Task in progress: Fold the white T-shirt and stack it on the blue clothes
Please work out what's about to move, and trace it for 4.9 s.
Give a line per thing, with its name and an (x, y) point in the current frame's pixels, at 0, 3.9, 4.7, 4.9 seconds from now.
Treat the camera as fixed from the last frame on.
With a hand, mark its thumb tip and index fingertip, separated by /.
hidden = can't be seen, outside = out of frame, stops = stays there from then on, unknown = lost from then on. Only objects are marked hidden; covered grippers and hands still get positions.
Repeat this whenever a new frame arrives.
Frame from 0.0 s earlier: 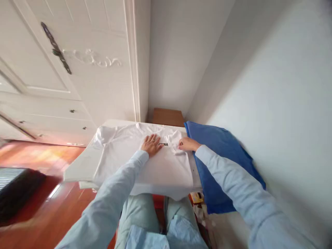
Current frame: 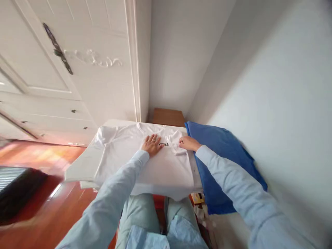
white T-shirt: (149, 160) (148, 165) (147, 169) (143, 169)
left hand: (163, 145)/(160, 138) (97, 144)/(96, 144) (127, 147)/(125, 137) (128, 147)/(127, 138)
right hand: (179, 146)/(179, 144) (164, 139)/(167, 133) (158, 137)/(159, 131) (131, 148)/(129, 142)

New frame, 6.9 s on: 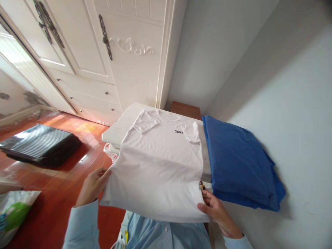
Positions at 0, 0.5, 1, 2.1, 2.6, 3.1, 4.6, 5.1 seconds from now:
white T-shirt: (161, 166) (160, 163) (168, 135) (167, 136) (163, 136) (165, 136) (235, 158) (244, 156)
left hand: (112, 170)/(109, 176) (102, 155)/(105, 158) unknown

